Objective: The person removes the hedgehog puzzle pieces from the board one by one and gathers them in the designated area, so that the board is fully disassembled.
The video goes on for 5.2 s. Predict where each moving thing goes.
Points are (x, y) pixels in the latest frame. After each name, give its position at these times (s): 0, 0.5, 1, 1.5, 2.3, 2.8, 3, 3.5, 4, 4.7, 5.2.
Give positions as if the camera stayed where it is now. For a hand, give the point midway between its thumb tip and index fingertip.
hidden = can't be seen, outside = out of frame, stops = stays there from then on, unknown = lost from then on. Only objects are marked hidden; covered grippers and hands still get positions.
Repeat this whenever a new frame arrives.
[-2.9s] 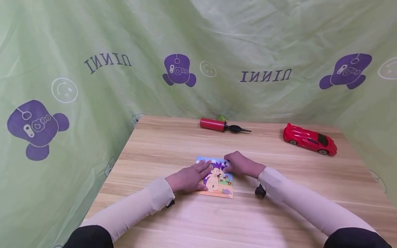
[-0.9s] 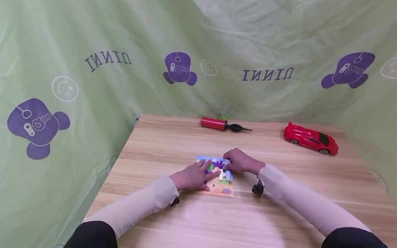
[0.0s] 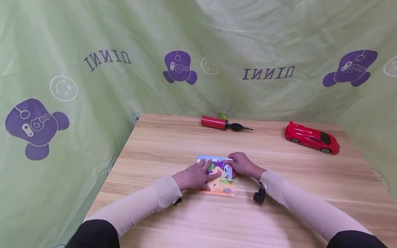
puzzle piece with cloud and butterfly: (227, 164) (226, 165) (230, 160) (244, 162) (266, 160) stops
left hand: (217, 183) (217, 184) (219, 186) (211, 176) (210, 179) (210, 179) (210, 179) (210, 179) (209, 179) (209, 180) (211, 184)
right hand: (226, 165) (224, 165) (230, 160) (244, 159) (263, 160) (244, 166) (227, 179) (225, 177) (224, 165) (216, 165) (214, 164)

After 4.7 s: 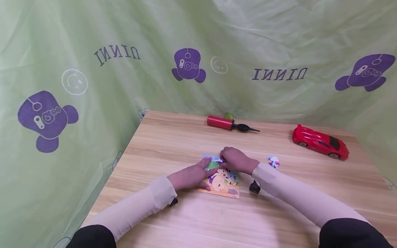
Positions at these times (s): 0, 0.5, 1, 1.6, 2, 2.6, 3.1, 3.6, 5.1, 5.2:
puzzle piece with purple spikes and sky: (220, 163) (220, 163) (218, 164) (219, 165) (222, 165) (240, 158) (255, 160) hidden (257, 160) (257, 160)
right hand: (222, 165) (220, 164) (219, 165) (220, 164) (221, 162) (240, 156) (255, 157) (235, 157) (209, 162) (208, 162)

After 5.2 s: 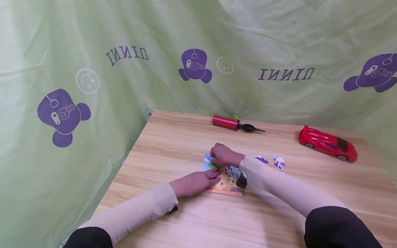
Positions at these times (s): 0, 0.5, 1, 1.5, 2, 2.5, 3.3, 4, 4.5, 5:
puzzle piece with green treetop: (212, 163) (213, 161) (246, 159) (250, 159) stops
puzzle piece with hedgehog snout and flower: (233, 175) (233, 175) (233, 175) (233, 175) (233, 175) (234, 173) (241, 170) (283, 179) (285, 178) (290, 176)
right hand: (213, 161) (210, 156) (243, 155) (248, 152) (238, 175) (236, 177) (246, 167) (284, 176) (286, 175) (295, 176)

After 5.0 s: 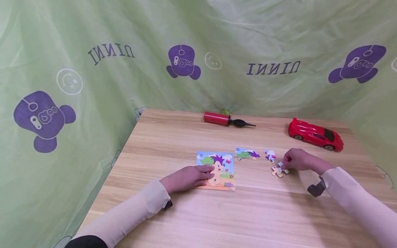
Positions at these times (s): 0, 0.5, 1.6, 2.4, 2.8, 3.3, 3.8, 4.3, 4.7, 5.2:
puzzle piece with hedgehog body: (216, 170) (216, 170) (216, 169) (215, 165) (229, 159) (256, 172) stops
left hand: (211, 180) (211, 180) (208, 178) (207, 178) (208, 177) (209, 178) (209, 184) (212, 188) (212, 193) (212, 192)
right hand: (285, 169) (283, 166) (216, 168) (214, 163) (231, 155) (254, 166) (247, 161) (219, 169) (205, 169) (204, 170)

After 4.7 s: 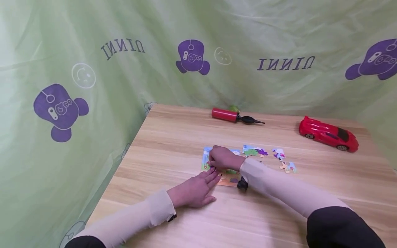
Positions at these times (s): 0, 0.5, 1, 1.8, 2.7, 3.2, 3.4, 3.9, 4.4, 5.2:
puzzle piece with purple spikes and flower: (210, 165) (210, 164) (220, 156) (251, 167) hidden hidden hidden hidden (249, 167) (249, 167)
orange puzzle piece with purple rock: (233, 178) (233, 178) (233, 178) (233, 178) (233, 178) (227, 177) (228, 176) (245, 175) (285, 186) (286, 186)
left hand: (218, 188) (218, 187) (218, 188) (216, 189) (212, 183) stops
right hand: (211, 165) (210, 166) (216, 152) (246, 165) (231, 167) (225, 175) (226, 174) (248, 168) (285, 180) (271, 171)

